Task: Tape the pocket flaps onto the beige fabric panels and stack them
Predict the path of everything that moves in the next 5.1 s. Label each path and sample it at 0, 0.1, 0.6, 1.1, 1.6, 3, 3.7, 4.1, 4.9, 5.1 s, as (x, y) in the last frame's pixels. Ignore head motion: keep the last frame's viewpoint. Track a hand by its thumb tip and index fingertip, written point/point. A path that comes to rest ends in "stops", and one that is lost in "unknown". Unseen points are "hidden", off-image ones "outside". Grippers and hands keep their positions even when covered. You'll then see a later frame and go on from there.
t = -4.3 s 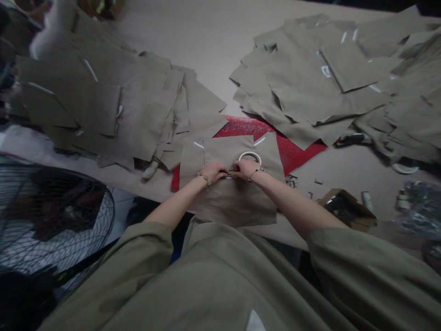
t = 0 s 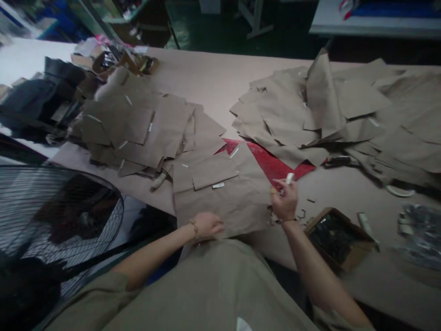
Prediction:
white tape roll: (289, 180) (255, 182) (231, 175) (232, 175) (232, 176) (237, 174) (265, 193) (348, 245) (244, 209) (233, 195)
left hand: (221, 216)/(221, 214) (216, 204)/(217, 200) (214, 186)/(214, 184) (216, 186)/(214, 184) (213, 184)/(214, 183) (214, 186)/(216, 186) (220, 186)/(222, 183) (220, 186)/(219, 187) (229, 218)/(234, 215) (221, 204)/(224, 201)
right hand: (274, 185)/(274, 179) (244, 191)/(241, 186) (217, 184)/(218, 183) (215, 183)/(217, 182) (213, 184)/(217, 182) (222, 183)/(222, 181) (248, 195)/(248, 189) (319, 232)/(323, 229) (234, 217)/(232, 208) (226, 203)/(224, 194)

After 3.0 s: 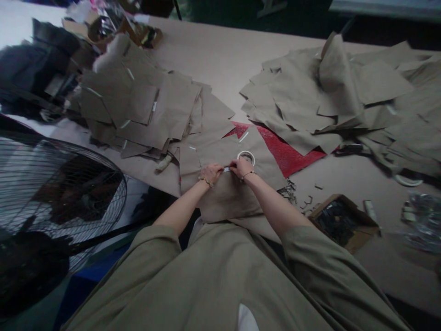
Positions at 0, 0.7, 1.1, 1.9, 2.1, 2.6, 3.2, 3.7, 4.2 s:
white tape roll: (246, 159) (276, 178) (353, 230) (254, 192) (243, 179) (249, 165) (249, 165) (248, 160) (245, 161)
left hand: (222, 170)/(224, 171) (228, 171)/(230, 168) (228, 171)/(226, 172) (239, 201)/(243, 198) (231, 187)/(233, 184) (228, 177)/(229, 174) stops
right hand: (230, 168)/(230, 166) (258, 180)/(257, 174) (325, 217)/(329, 215) (244, 200)/(241, 191) (236, 186)/(233, 178) (233, 174)/(234, 173) (234, 174)/(234, 172) stops

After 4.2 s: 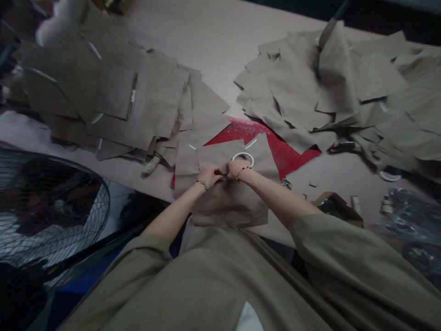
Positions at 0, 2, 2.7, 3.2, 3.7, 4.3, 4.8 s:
white tape roll: (243, 161) (295, 174) hidden hidden (365, 184) (353, 232) (368, 230)
beige fabric panel with pocket: (226, 182) (230, 184) (232, 171) (276, 139) (330, 100) stops
beige fabric panel with pocket: (118, 94) (118, 94) (118, 94) (125, 97) (187, 124) (232, 180) (231, 177)
left hand: (222, 179)/(223, 176) (226, 177)/(222, 168) (193, 138)/(186, 137) (177, 131)/(171, 129) (216, 167)/(220, 169) (232, 176)/(226, 172) (236, 174)/(229, 168)
right hand: (229, 178)/(231, 170) (274, 170)/(279, 162) (261, 134)/(258, 131) unknown

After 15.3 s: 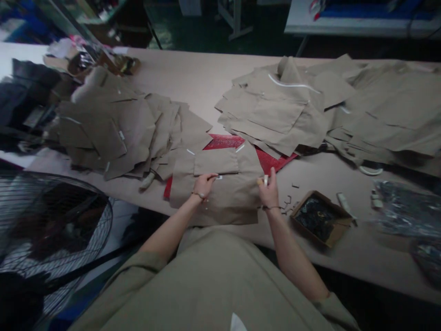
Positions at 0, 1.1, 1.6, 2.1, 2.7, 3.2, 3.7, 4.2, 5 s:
white tape roll: hidden hidden hidden (352, 236) (349, 233) (347, 221) (275, 195) (244, 187) (245, 188)
beige fabric panel with pocket: (219, 182) hidden (281, 110) stops
beige fabric panel with pocket: (112, 134) (117, 126) (172, 158) (230, 191) (219, 187) stops
left hand: (215, 179)/(218, 178) (151, 138)/(146, 134) unknown

